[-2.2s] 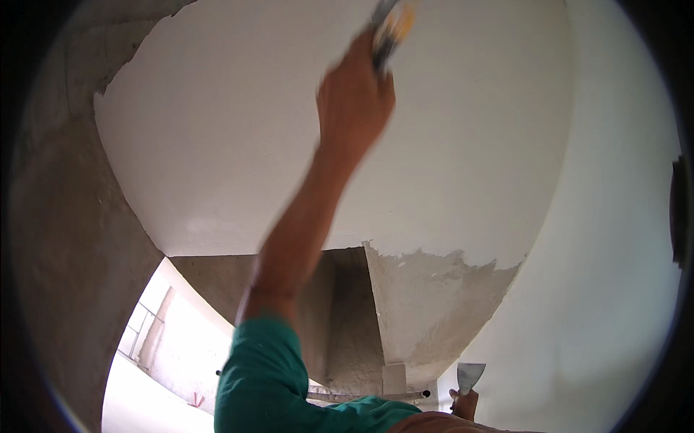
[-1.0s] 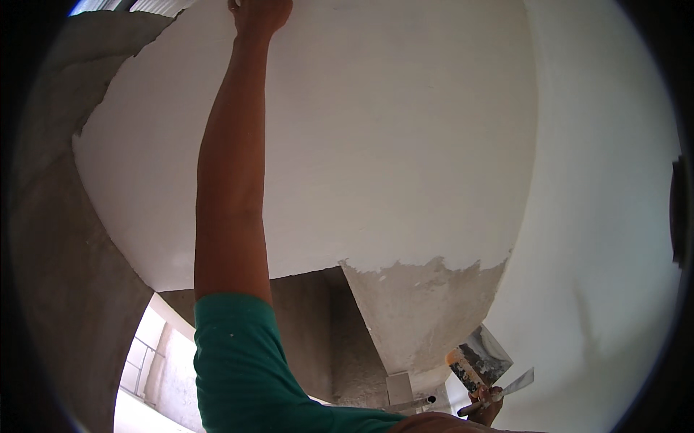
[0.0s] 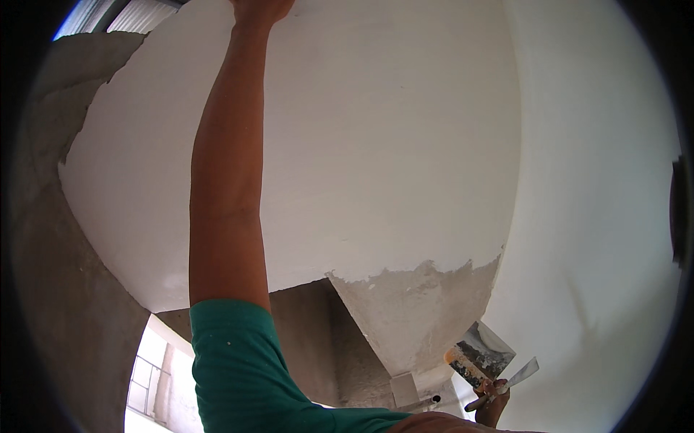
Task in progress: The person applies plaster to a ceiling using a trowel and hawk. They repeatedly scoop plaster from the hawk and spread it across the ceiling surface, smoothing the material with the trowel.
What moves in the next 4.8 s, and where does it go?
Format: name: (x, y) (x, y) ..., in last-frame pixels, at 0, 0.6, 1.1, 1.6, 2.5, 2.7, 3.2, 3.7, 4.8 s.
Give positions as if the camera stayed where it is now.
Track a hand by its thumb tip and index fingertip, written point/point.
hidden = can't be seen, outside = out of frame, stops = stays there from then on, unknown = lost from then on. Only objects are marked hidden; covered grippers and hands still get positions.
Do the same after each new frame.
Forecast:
wide plastering blade with orange grip: (479, 355) (480, 355) (475, 354) (463, 355) (458, 348) (454, 344) (217, 128) hidden hidden
metal putty knife: (511, 381) (511, 381) (509, 378) (507, 365) (499, 371) (498, 362) (469, 368) (465, 379) (478, 378)
left hand: outside outside (327, 202)/(332, 186) (360, 407)/(356, 399) (400, 361)/(418, 340) (429, 372)/(443, 358) (243, 158)/(233, 119) outside outside
right hand: (488, 382)/(498, 385) (488, 382)/(498, 384) (487, 381)/(494, 382) (482, 377)/(492, 375) (471, 377)/(480, 376) (465, 374)/(479, 371) (443, 385)/(448, 383) (445, 395)/(453, 399) (460, 392)/(467, 396)

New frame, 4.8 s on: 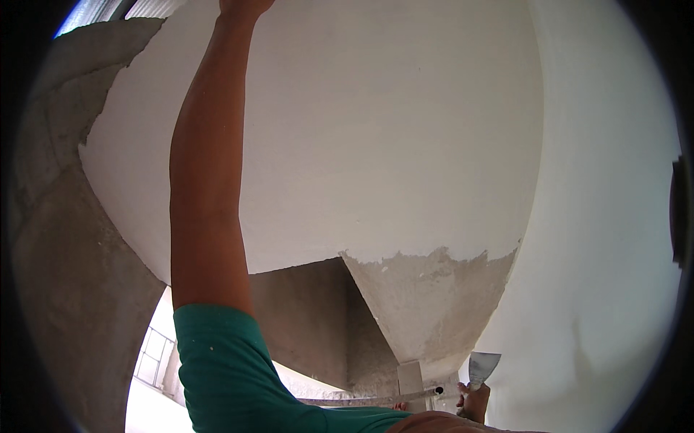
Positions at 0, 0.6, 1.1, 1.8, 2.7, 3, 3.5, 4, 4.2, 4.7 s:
wide plastering blade with orange grip: hidden (256, 10) (267, 23) (270, 48) (321, 27) (340, 21) (325, 25) (476, 319) (478, 334) (476, 337)
metal putty knife: (480, 372) (482, 372) (481, 367) (477, 368) (479, 372) (483, 373) (488, 357) (502, 353) (501, 364) (504, 362)
left hand: outside (237, 26)/outside (232, 38)/(251, 8) (239, 66)/(259, 37) (295, 4)/outside (302, 32)/(328, 2) (324, 45)/(319, 24) (395, 264)/(394, 241) (310, 56)/(304, 22) (312, 21)/outside
right hand: (460, 385)/(467, 390) (462, 386)/(469, 390) (460, 381)/(467, 385) (456, 382)/(463, 386) (459, 385)/(466, 390) (462, 386)/(468, 390) (460, 363)/(467, 364) (461, 354)/(475, 352) (464, 368)/(479, 366) (465, 370)/(479, 372)

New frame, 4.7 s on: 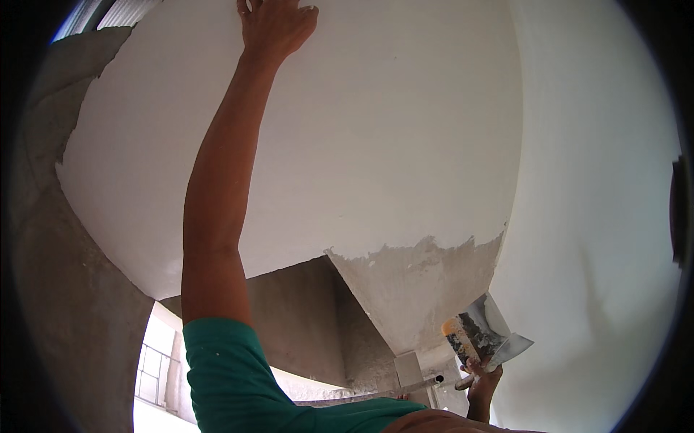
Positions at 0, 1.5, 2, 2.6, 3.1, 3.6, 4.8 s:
wide plastering blade with orange grip: (476, 330) (395, 318) hidden hidden hidden hidden hidden
metal putty knife: (505, 352) (455, 346) (475, 359) (482, 354) (482, 357) (477, 363) (478, 356)
left hand: (305, 10)/outside (399, 342)/(397, 331) outside outside outside outside outside
right hand: (469, 362)/(482, 363) (432, 365)/(433, 360) (453, 374)/(454, 373) (461, 369)/(465, 369) (462, 371)/(469, 374) (459, 377)/(465, 380) (460, 371)/(466, 374)

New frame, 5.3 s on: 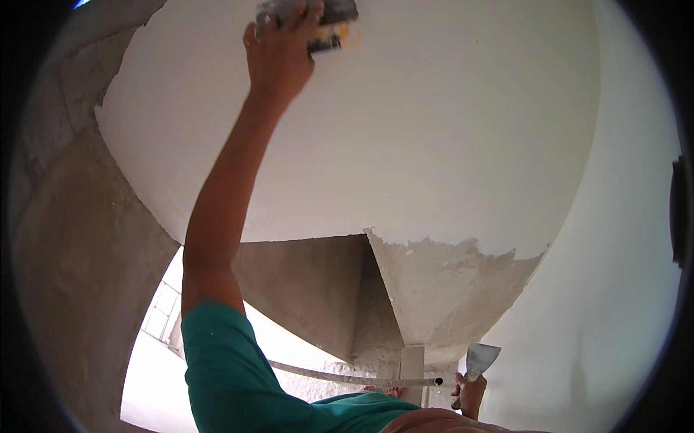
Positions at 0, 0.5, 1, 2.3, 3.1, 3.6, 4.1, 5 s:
wide plastering blade with orange grip: (314, 22) (334, 17) (355, 14) (387, 201) (363, 271) (355, 295) (360, 311) (369, 334)
metal putty knife: (478, 364) (474, 368) (478, 370) (483, 384) (464, 371) (467, 380) (473, 413) (460, 382)
left hand: (287, 42)/(315, 4) outside (332, 33)/outside (361, 211)/(391, 171) (191, 19)/outside (340, 315)/(346, 298) (328, 400)/(327, 398) (362, 353)/(359, 341)
right hand: (457, 375)/(463, 380) (455, 379)/(459, 384) (457, 381)/(463, 385) (462, 395)/(467, 400) (444, 385)/(450, 389) (453, 392)/(456, 396) (462, 424)/(466, 424) (452, 402)/(467, 388)

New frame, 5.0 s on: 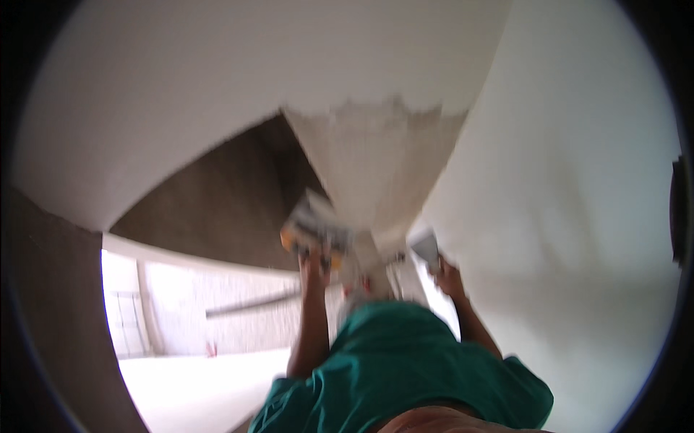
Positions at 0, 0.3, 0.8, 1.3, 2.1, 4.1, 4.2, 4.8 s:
wide plastering blade with orange grip: (318, 228) (340, 227) (394, 259) (307, 294) (316, 286) (316, 334) (315, 337) (321, 366)
metal putty knife: (427, 251) (410, 240) (420, 241) (401, 248) (370, 265) (432, 292) (433, 292) (421, 306)
left hand: (319, 252)/(310, 240) (349, 255)/(336, 235) (387, 271)/(389, 247) (313, 300)/(310, 300) (316, 291)/(312, 288) (318, 337)/(315, 338) (317, 338)/(315, 340) (326, 368)/(330, 372)
right hand: (429, 273)/(437, 255) (417, 264)/(421, 229) (425, 268)/(428, 231) (403, 270)/(414, 243) (367, 283)/(370, 268) (430, 305)/(435, 302) (431, 306)/(436, 303) (420, 321)/(426, 316)

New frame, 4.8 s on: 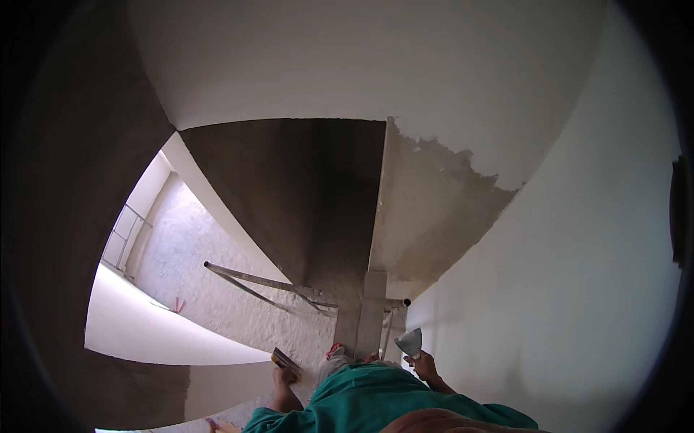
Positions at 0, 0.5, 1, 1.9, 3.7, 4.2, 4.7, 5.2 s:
wide plastering blade with orange grip: (286, 362) (286, 353) (294, 345) (307, 343) (320, 410) (311, 400) (311, 420) outside
metal putty knife: (411, 345) (400, 337) (381, 348) (373, 326) (334, 358) (332, 354) (320, 378) (330, 386)
left hand: (291, 366)/(292, 372) (288, 360)/(287, 363) (297, 365)/(296, 355) (325, 359)/(322, 356) (335, 415)/(328, 411) (322, 401)/(322, 403) (321, 421)/(322, 421) outside
right hand: (405, 357)/(411, 357) (393, 352)/(402, 348) (377, 359)/(392, 355) (377, 340)/(387, 333) (343, 369)/(342, 360) (337, 365)/(337, 355) (326, 388)/(325, 375) (334, 394)/(332, 383)

